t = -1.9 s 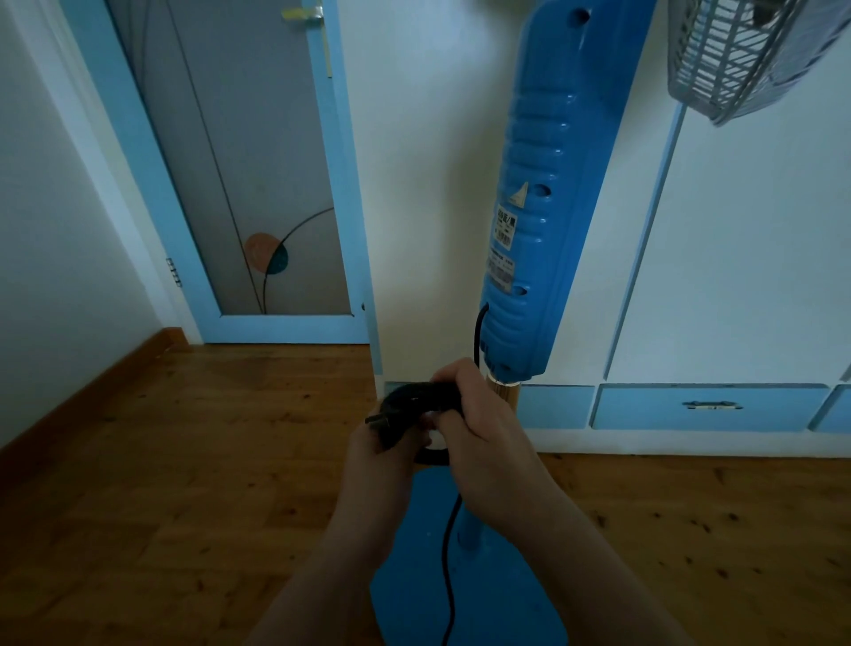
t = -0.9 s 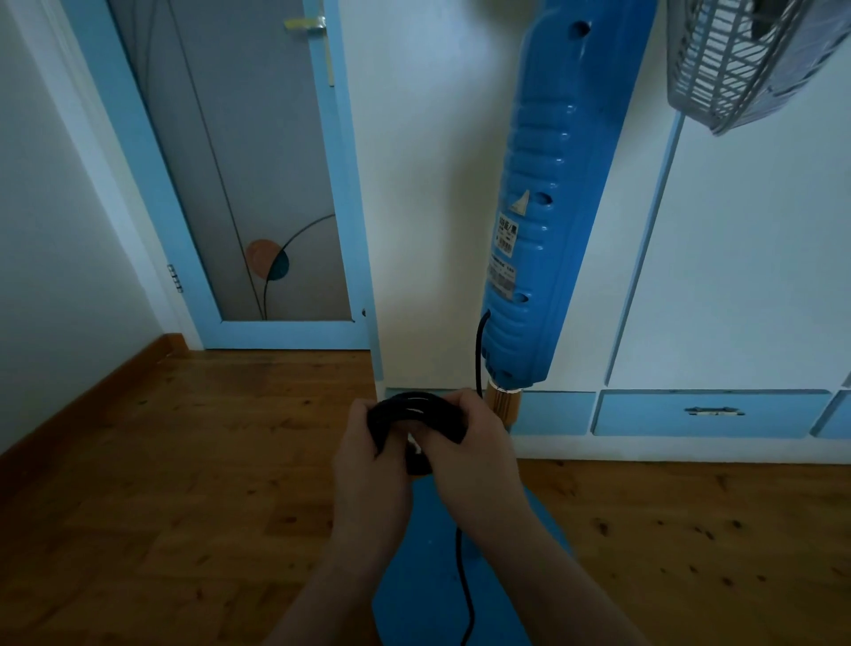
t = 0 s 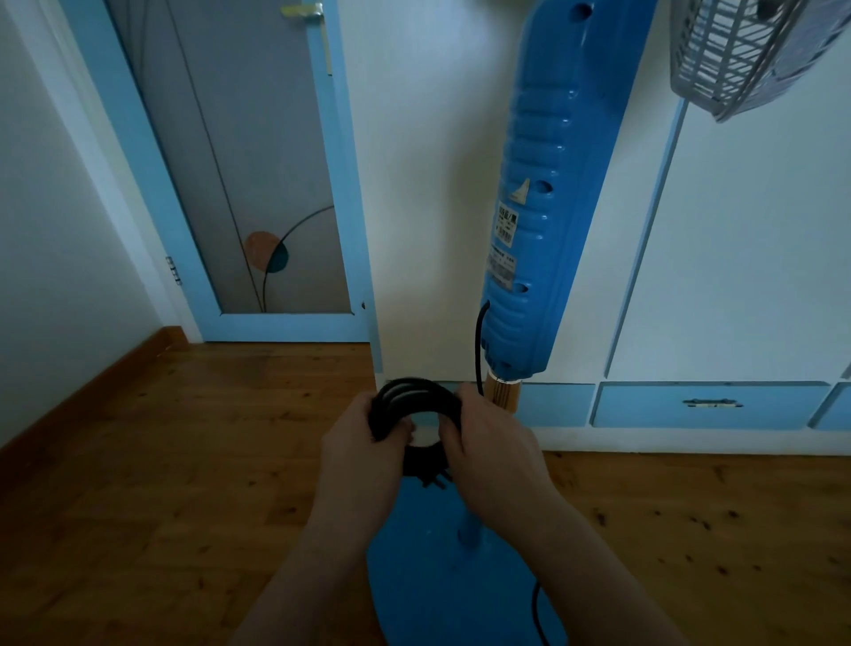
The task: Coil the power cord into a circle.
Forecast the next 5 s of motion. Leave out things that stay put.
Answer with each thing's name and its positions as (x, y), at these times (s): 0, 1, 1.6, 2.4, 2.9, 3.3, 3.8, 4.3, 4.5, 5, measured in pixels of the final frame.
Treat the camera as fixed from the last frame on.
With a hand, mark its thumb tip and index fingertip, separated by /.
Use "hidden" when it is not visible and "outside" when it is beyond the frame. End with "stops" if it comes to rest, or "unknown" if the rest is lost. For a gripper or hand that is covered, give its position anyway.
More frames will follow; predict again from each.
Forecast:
black power cord: (416, 406) (406, 442) (397, 412) (404, 422) (405, 458) (410, 434) (408, 437) (408, 411) (416, 415) (404, 444)
left hand: (400, 410)/(405, 412) (384, 411)/(393, 433) (381, 410)/(402, 425) (375, 430)/(409, 423) (416, 464)/(418, 443) (389, 440)/(396, 448) (408, 441)/(409, 431) (382, 412)/(406, 415) (404, 427)/(403, 408) (379, 439)/(392, 451)
right hand: (436, 409)/(447, 419) (399, 442)/(421, 456) (393, 433)/(414, 421) (423, 422)/(429, 420) (423, 458)/(417, 433) (418, 442)/(425, 440) (428, 443)/(422, 429) (419, 420)/(437, 438) (434, 416)/(447, 425) (411, 451)/(416, 438)

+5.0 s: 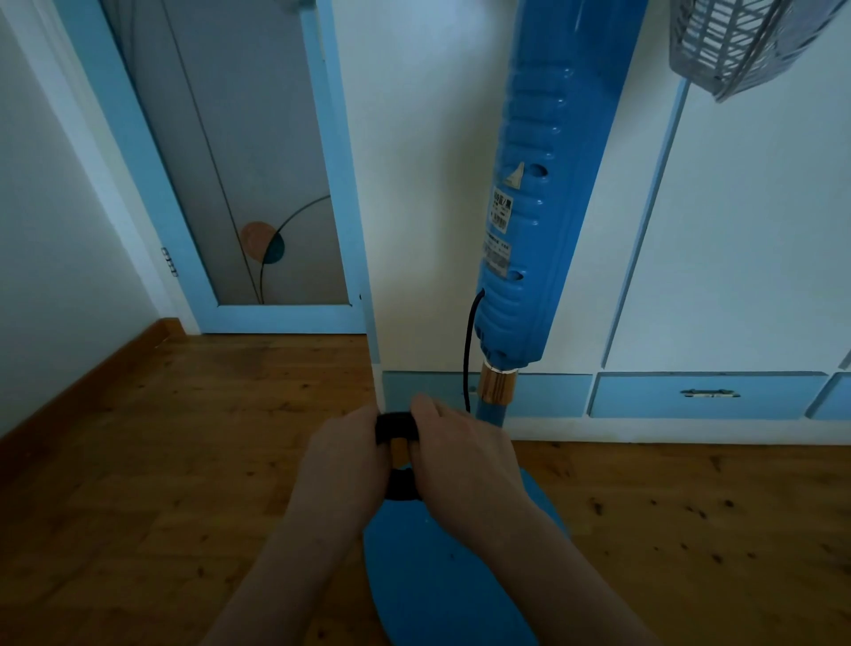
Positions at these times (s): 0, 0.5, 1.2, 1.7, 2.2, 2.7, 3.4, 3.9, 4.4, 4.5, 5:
black power cord: (398, 433) (389, 404) (407, 436) (397, 411) (408, 419) (411, 415) (393, 406) (406, 432) (412, 402) (412, 417) (401, 415)
left hand: (372, 427)/(386, 440) (361, 411)/(380, 437) (390, 413)/(396, 407) (373, 394)/(400, 401) (371, 414)/(391, 410) (421, 432)/(424, 436) (369, 410)/(373, 412) (392, 423)/(395, 398) (390, 408)/(403, 411) (391, 420)/(389, 382) (372, 396)/(396, 396)
right hand: (405, 439)/(409, 426) (373, 445)/(391, 397) (398, 447)/(412, 429) (404, 421)/(418, 419) (416, 427)/(434, 413) (436, 409)/(447, 410) (397, 426)/(420, 404) (420, 429)/(429, 440) (431, 409)/(444, 421) (424, 421)/(440, 425) (414, 417)/(424, 421)

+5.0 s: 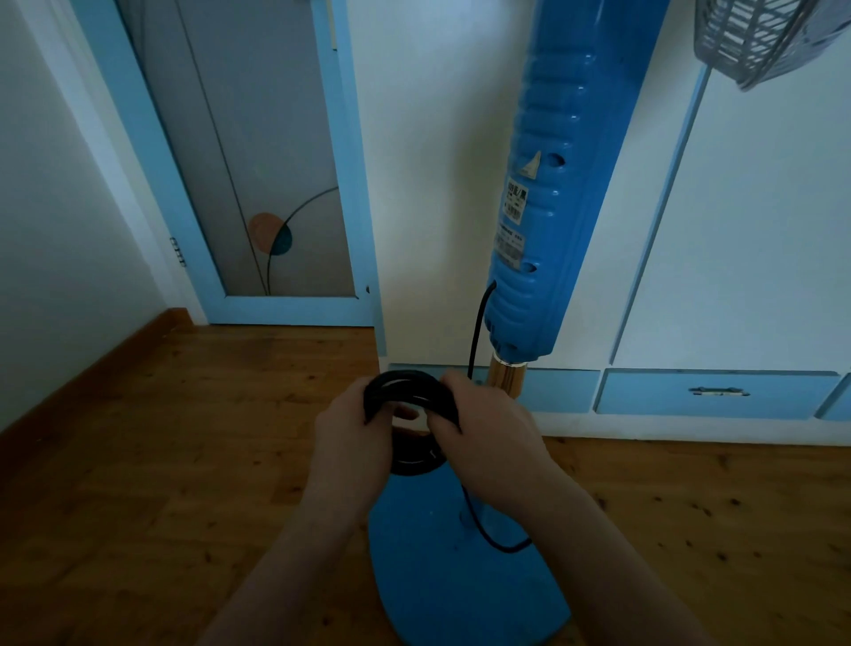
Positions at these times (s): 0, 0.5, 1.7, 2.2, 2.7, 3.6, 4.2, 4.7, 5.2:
black power cord: (411, 406) (415, 418) (422, 422) (418, 410) (416, 420) (411, 408) (417, 423) (421, 439) (412, 403)
left hand: (382, 387)/(407, 388) (380, 406)/(401, 405) (389, 411)/(410, 419) (411, 415)/(416, 409) (398, 419)/(394, 418) (384, 394)/(403, 406) (384, 413)/(406, 407) (403, 420)/(413, 410) (379, 399)/(403, 406)
right hand: (425, 408)/(435, 413) (422, 419)/(419, 408) (422, 426)/(428, 398) (441, 403)/(449, 412) (423, 421)/(439, 421) (424, 409)/(442, 424) (420, 423)/(435, 419) (411, 431)/(430, 431) (417, 426)/(429, 408)

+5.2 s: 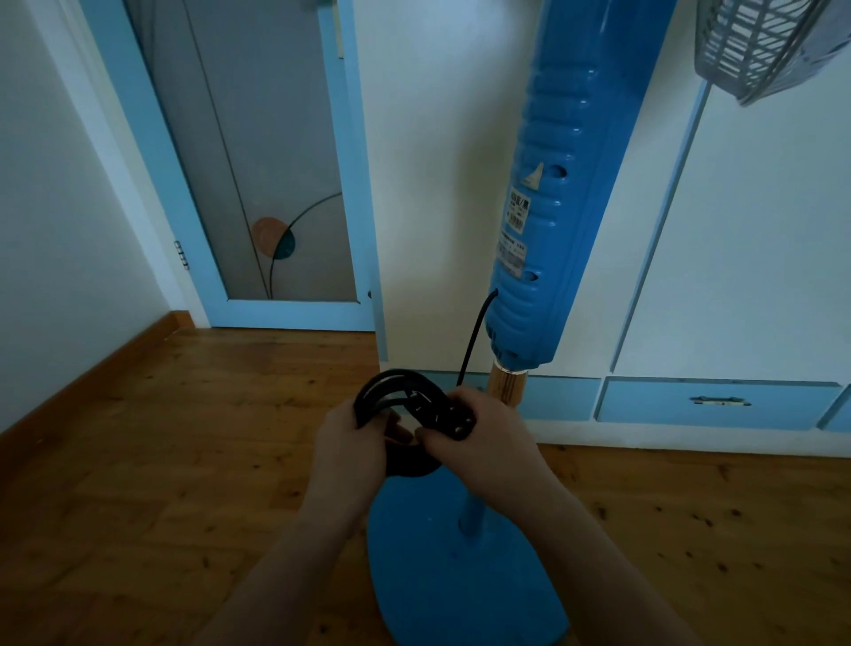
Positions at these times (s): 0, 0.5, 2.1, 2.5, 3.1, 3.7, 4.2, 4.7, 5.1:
black power cord: (412, 410) (423, 445) (410, 408) (422, 431) (418, 427) (420, 412) (418, 410) (421, 447) (422, 423)
left hand: (380, 405)/(404, 413) (393, 436)/(410, 424) (385, 416)/(388, 410) (401, 422)/(401, 412) (404, 420)/(404, 421) (411, 411)/(423, 422) (395, 414)/(397, 405) (423, 446)/(417, 443) (424, 414)/(424, 410)
right hand: (417, 433)/(430, 415) (431, 461)/(437, 439) (421, 420)/(427, 414) (425, 428)/(438, 423) (412, 458)/(435, 432) (439, 431)/(439, 407) (430, 425)/(433, 414) (427, 433)/(430, 431) (444, 416)/(445, 412)

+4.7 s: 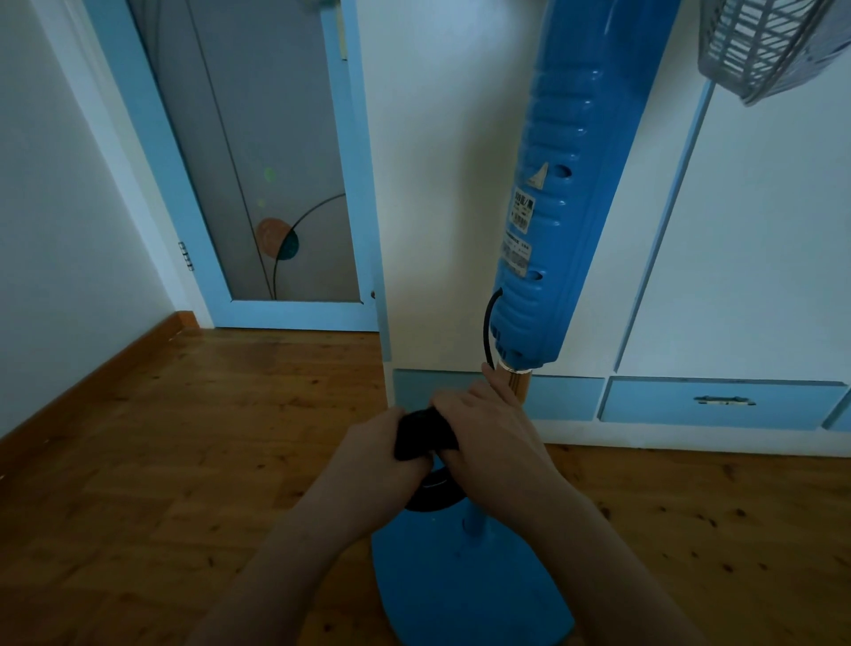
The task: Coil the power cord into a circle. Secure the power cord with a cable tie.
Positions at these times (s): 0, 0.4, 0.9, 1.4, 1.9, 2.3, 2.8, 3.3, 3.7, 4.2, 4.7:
black power cord: (427, 446) (428, 422) (425, 426) (412, 357) (418, 294) (454, 240) (448, 248) (431, 273) (437, 307) (427, 310) (423, 310)
black cable tie: hidden hidden hidden hidden outside outside outside outside (475, 324) (411, 262) (365, 282)
left hand: (428, 444)/(422, 442) (430, 413)/(430, 409) (404, 404)/(413, 412) (395, 346)/(393, 351) (392, 287)/(382, 296) (422, 216)/(418, 243) (418, 222)/(413, 246) (395, 248)/(391, 268) (401, 285)/(391, 303) (390, 286)/(386, 306) (384, 287)/(382, 313)
right hand: (433, 432)/(435, 430) (450, 415)/(450, 411) (430, 413)/(435, 373) (431, 334)/(421, 308) (423, 196)/(426, 181) outside outside (421, 72)/(437, 161) (437, 175)/(432, 201) (420, 162)/(418, 158) (406, 230)/(386, 223)

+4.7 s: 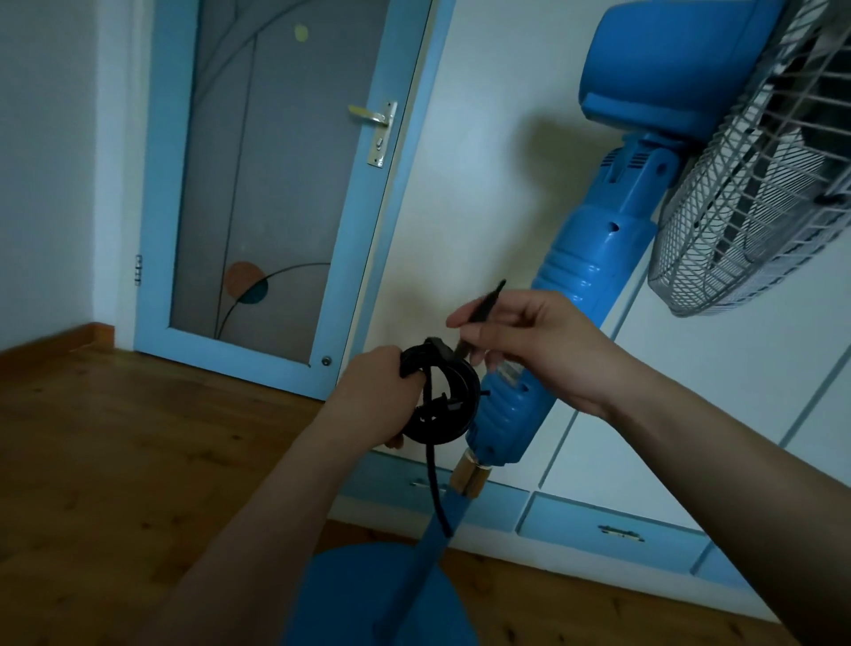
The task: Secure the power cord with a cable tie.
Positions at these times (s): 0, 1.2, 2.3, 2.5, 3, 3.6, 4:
black power cord: (440, 396) (440, 404) (432, 422) (433, 422) (433, 417) (422, 437) (426, 435)
black cable tie: (435, 366) (415, 376) (425, 391) (427, 390) (432, 388) (422, 377) (433, 399)
left hand: (411, 368)/(406, 389) (420, 371)/(424, 382) (415, 395)/(416, 392) (418, 394)/(419, 391) (417, 385)/(431, 373) (418, 405)/(439, 402) (420, 399)/(435, 406)
right hand: (465, 335)/(451, 325) (467, 369)/(434, 362) (461, 377)/(439, 387) (460, 361)/(441, 380) (432, 379)/(427, 401) (444, 326)/(456, 337) (459, 374)/(458, 380)

